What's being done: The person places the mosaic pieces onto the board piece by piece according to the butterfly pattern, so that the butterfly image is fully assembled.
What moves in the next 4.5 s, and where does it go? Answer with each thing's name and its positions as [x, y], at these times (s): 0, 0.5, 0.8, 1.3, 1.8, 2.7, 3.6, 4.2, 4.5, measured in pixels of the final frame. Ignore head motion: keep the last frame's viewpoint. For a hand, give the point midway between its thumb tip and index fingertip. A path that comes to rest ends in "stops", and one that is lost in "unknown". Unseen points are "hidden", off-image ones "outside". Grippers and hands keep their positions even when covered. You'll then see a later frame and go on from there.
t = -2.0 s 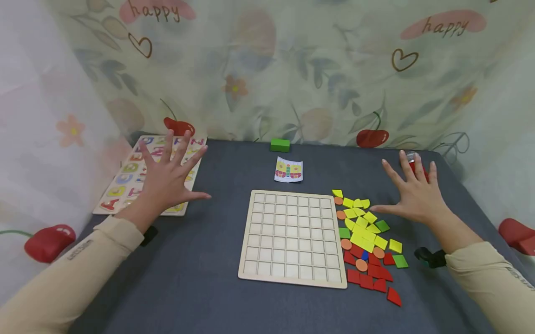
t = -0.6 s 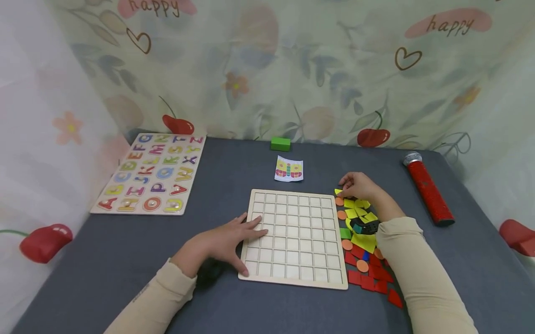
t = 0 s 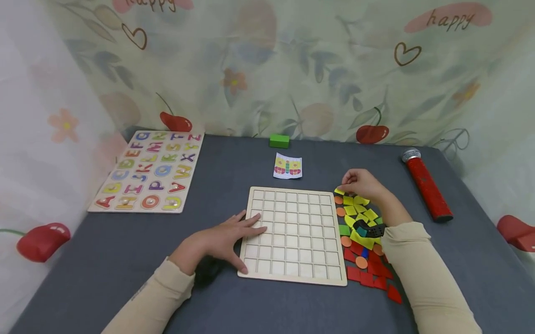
yellow rounded-corner tile: [339, 190] [331, 199] [326, 206] stops
yellow square tile: [350, 211] [350, 211] [350, 211] [350, 211] [350, 211] [353, 211] [316, 206] stops
right hand: [337, 186] [331, 196] [326, 203] [326, 207] [353, 199] [350, 206] [315, 203] [318, 201] [345, 192]

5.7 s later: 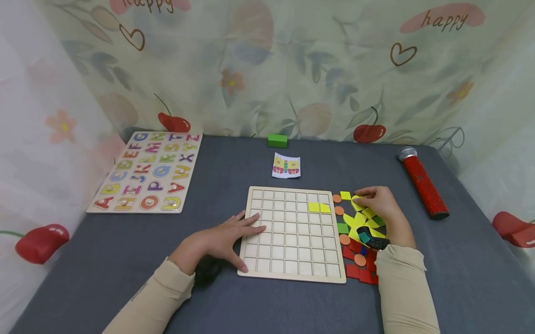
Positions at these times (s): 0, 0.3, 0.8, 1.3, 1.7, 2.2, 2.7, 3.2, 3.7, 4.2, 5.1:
yellow rounded-corner tile: [356, 199] [354, 202] [330, 201] [302, 207] stops
orange round tile: [337, 199] [337, 199] [337, 199] [337, 199] [337, 199] [337, 199] [338, 199] [325, 189] [291, 204] stops
right hand: [351, 196] [350, 198] [329, 195] [302, 203] [305, 199] [333, 192] [334, 197] [323, 186] [290, 200] [290, 203] [342, 198]

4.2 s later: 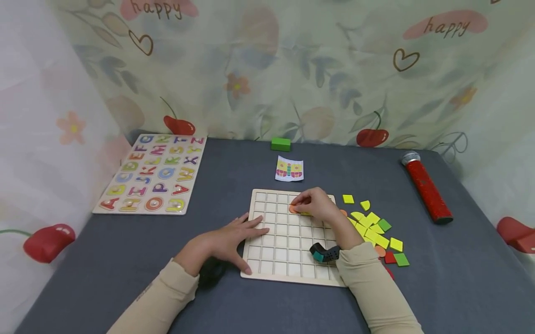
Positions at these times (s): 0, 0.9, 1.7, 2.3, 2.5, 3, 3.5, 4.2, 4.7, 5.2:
yellow rounded-corner tile: [358, 215] [358, 215] [358, 215] [341, 210] [323, 209] [290, 206] [281, 208] stops
right hand: [293, 206] [345, 202] [353, 214] [336, 206] [321, 205] [286, 201] [280, 205] [317, 201] [350, 213] [362, 220]

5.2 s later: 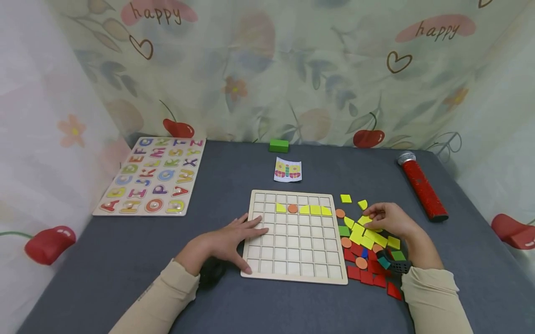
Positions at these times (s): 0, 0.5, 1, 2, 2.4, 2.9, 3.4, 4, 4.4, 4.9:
yellow square tile: [364, 221] [363, 222] [330, 205] [270, 206] stops
yellow rounded-corner tile: [363, 204] [363, 204] [363, 204] [363, 204] [363, 204] [363, 204] [363, 204] [361, 201] [356, 198] [316, 195]
right hand: [359, 219] [358, 217] [326, 200] [270, 201] [272, 203] [307, 194] [348, 195] [358, 201] [350, 194] [312, 192]

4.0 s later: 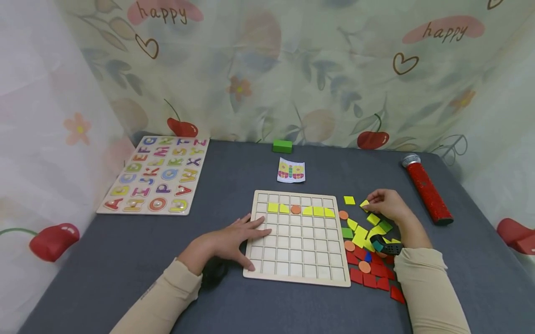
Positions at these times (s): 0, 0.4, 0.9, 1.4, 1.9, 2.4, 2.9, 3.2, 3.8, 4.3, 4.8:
yellow rounded-corner tile: [364, 203] [360, 200] [319, 196] [279, 199] [261, 207] stops
right hand: [361, 203] [354, 196] [316, 193] [280, 195] [262, 203] [265, 202] [300, 196] [324, 192] [347, 198] [347, 200] [341, 195]

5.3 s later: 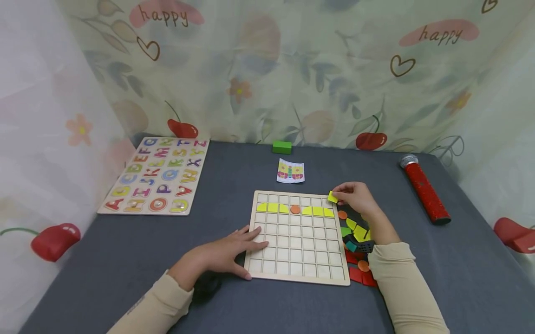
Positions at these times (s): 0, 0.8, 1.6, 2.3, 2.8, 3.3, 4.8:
yellow square tile: [333, 198] [320, 207] [330, 223] stops
orange round tile: [342, 214] hidden hidden [343, 215] [334, 210] [318, 221] [319, 222]
right hand: [330, 192] [319, 201] [329, 216] [338, 211] [333, 206] [318, 218] [367, 215]

